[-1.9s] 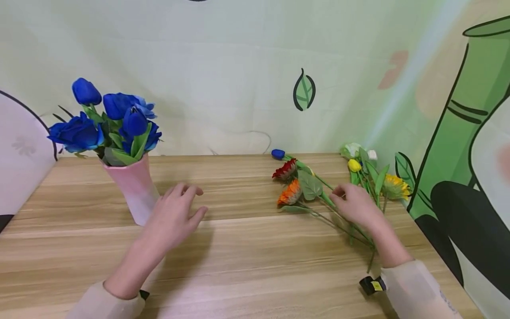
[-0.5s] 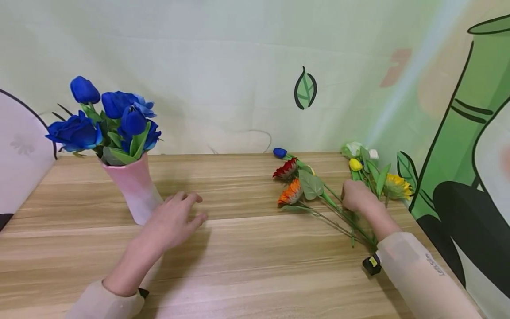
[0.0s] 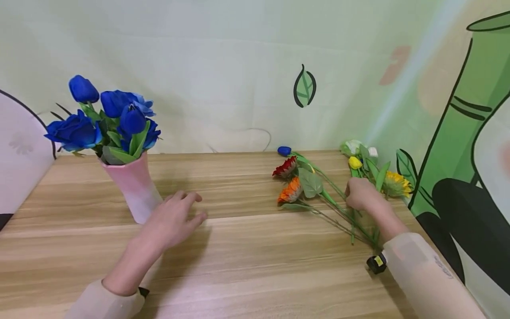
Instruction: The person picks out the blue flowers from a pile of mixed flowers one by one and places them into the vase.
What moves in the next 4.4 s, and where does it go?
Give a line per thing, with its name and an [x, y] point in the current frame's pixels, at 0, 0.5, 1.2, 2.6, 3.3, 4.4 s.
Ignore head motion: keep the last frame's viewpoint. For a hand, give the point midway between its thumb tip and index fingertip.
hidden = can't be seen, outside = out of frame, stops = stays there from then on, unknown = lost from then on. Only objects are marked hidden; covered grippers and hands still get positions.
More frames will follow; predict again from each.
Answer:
blue tulip: [317, 170] [320, 161] [312, 142] [255, 153] [230, 176] [234, 173]
left hand: [206, 203] [204, 202] [207, 201] [236, 198] [237, 183] [240, 184]
right hand: [340, 195] [343, 192] [328, 184] [274, 206] [254, 228] [258, 216]

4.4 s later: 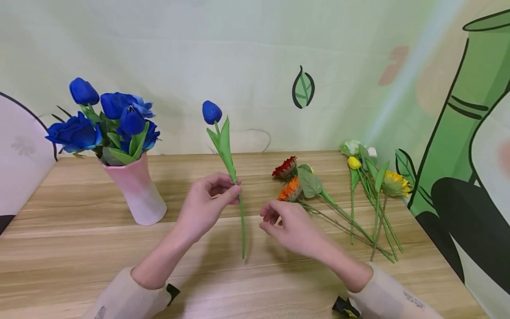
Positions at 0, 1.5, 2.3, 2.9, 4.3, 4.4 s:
blue tulip: [233, 174] [235, 179] [225, 173] [202, 149] [143, 131] [141, 131]
left hand: [239, 185] [224, 182] [212, 171] [190, 154] [141, 139] [138, 140]
right hand: [258, 217] [285, 208] [284, 209] [284, 208] [289, 204] [290, 204]

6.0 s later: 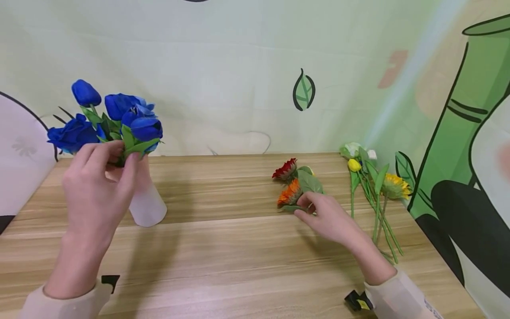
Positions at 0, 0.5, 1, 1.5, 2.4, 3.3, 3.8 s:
blue tulip: [131, 148] [134, 150] [139, 152] [142, 149] [140, 146] [138, 150] [138, 150]
left hand: [138, 152] [139, 153] [143, 160] [145, 159] [149, 159] [194, 190] [195, 194]
right hand: [291, 206] [292, 205] [293, 205] [295, 203] [299, 200] [307, 200] [320, 197]

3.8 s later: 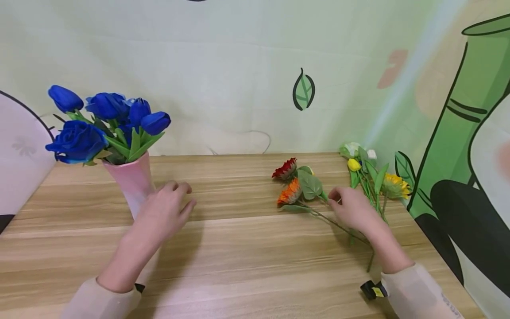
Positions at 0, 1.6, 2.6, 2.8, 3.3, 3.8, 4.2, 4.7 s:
blue tulip: hidden hidden [360, 176] [358, 171] [353, 162] [336, 160] [316, 167] [293, 179]
left hand: [195, 194] [191, 195] [193, 195] [193, 195] [195, 198] [202, 201] [205, 202] [214, 205]

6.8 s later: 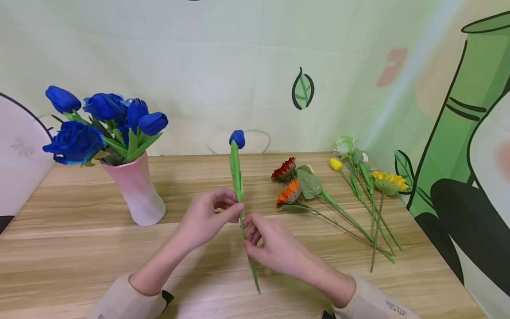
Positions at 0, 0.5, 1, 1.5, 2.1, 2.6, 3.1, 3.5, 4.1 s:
blue tulip: [240, 200] [236, 196] [232, 193] [225, 190] [224, 188] [225, 191] [216, 183] [190, 159] [158, 135]
left hand: [241, 202] [238, 199] [233, 195] [225, 191] [218, 187] [214, 185] [206, 176] [184, 157] [161, 140]
right hand: [242, 232] [245, 223] [271, 207] [287, 204] [292, 200] stops

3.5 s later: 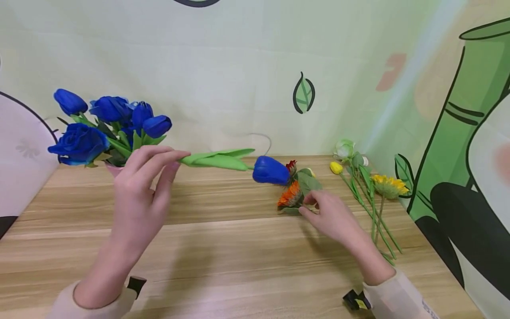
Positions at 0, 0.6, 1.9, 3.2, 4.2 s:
blue tulip: [193, 160] [162, 137] [146, 119] [133, 146] [127, 152]
left hand: [187, 158] [165, 142] [149, 128] [136, 152] [129, 162]

